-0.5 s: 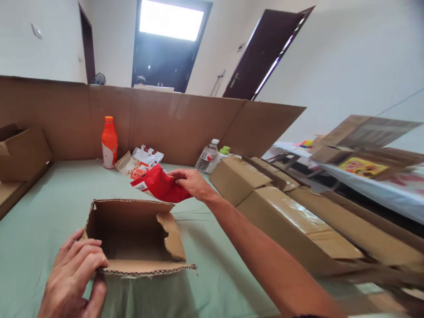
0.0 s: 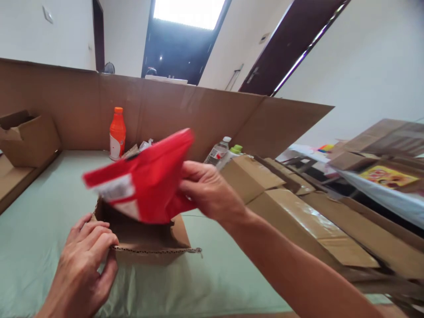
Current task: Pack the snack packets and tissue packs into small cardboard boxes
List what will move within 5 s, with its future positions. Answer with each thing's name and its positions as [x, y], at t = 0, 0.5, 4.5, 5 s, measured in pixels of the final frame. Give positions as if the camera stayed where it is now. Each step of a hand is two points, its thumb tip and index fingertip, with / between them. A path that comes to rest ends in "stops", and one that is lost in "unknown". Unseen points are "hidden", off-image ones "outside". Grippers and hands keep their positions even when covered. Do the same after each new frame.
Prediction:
red snack packet: [146, 181] [144, 205] [148, 262] [148, 262]
white Super Meal packet: hidden hidden [190, 170] [169, 187]
right hand: [173, 182]/[165, 177] [170, 205]/[152, 209] [185, 174]/[183, 175] unknown

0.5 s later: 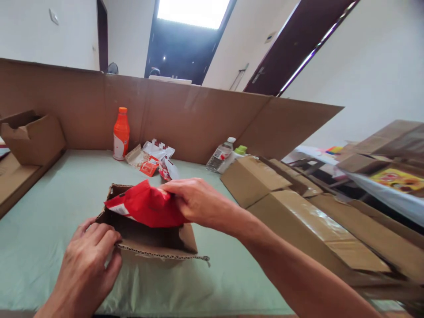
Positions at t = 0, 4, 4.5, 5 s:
small cardboard box: [149, 230] hidden hidden [148, 258]
red snack packet: [147, 205] [152, 261] stops
white Super Meal packet: hidden [193, 171] [174, 186] [132, 220]
right hand: [173, 205]/[156, 209] [188, 174]/[185, 176] unknown

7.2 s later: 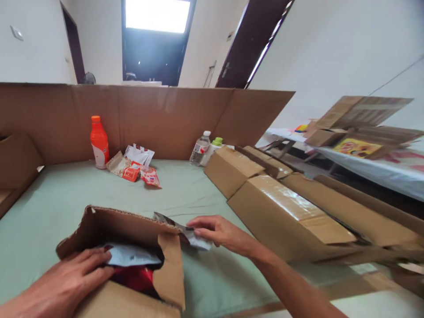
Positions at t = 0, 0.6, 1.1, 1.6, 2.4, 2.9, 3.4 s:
small cardboard box: hidden [132, 275] [131, 282] [126, 261] [136, 277] stops
white Super Meal packet: [185, 232] [163, 238] [132, 246] [111, 240] [115, 243] stops
right hand: [196, 230]/[188, 230] [188, 238]/[180, 244] [163, 251]/[151, 251] [136, 252]/[132, 251] [138, 251]/[134, 254] [140, 252]/[136, 256] [131, 261]/[129, 251]

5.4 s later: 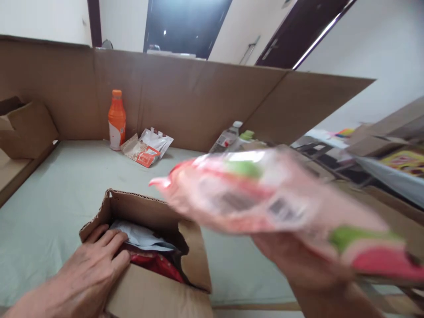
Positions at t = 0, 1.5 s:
pink snack packet: [272, 203] [145, 238]
left hand: [102, 304]/[128, 282] [86, 271]/[87, 222]
right hand: [256, 221]/[235, 187] [194, 252]/[177, 251]

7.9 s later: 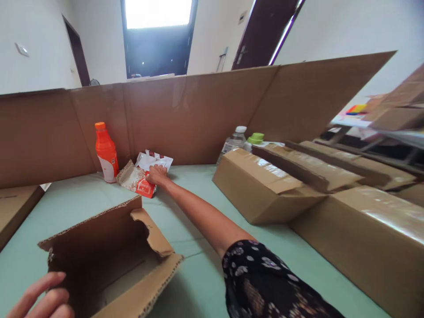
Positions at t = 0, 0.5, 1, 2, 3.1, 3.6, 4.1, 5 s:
small cardboard box: hidden [95, 289] [95, 289] [95, 289] [116, 273] [119, 275] [123, 276] [120, 269]
beige and orange Squirrels snack packet: [138, 179] [163, 187] outside [414, 256] hidden [127, 290] stops
white Super Meal packet: [154, 162] [154, 162] [154, 162] [154, 162] [154, 162] [147, 170] [146, 161] [109, 286]
right hand: [145, 177]/[148, 172] [175, 184]/[171, 191] outside unknown

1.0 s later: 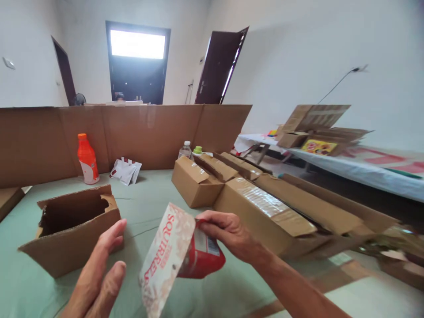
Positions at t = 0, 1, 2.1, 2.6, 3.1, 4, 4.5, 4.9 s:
small cardboard box: [74, 230] [74, 230] [93, 236] [95, 236] stops
beige and orange Squirrels snack packet: [182, 252] [182, 182] hidden [99, 240] stops
white Super Meal packet: [125, 171] [125, 171] [125, 171] [123, 173] [120, 164] [88, 245] [96, 241] [96, 241]
left hand: [121, 265]/[123, 227] [69, 250]/[74, 218] [57, 255]/[76, 244] unknown
right hand: [195, 225]/[193, 231] [170, 187]/[155, 179] [88, 222]/[86, 227] [128, 174]/[127, 170] [126, 172]/[126, 172] [102, 242]/[92, 253] [136, 168]/[139, 160] [133, 181]/[133, 179]

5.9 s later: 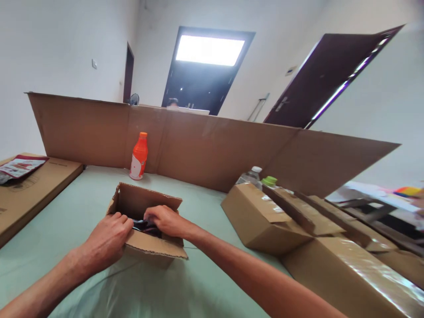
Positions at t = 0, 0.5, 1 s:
left hand: [115, 238]/[127, 239] [116, 235]/[129, 233] [120, 215]/[116, 192]
right hand: [154, 219]/[144, 224] [146, 220]/[151, 222] [165, 199]/[157, 203]

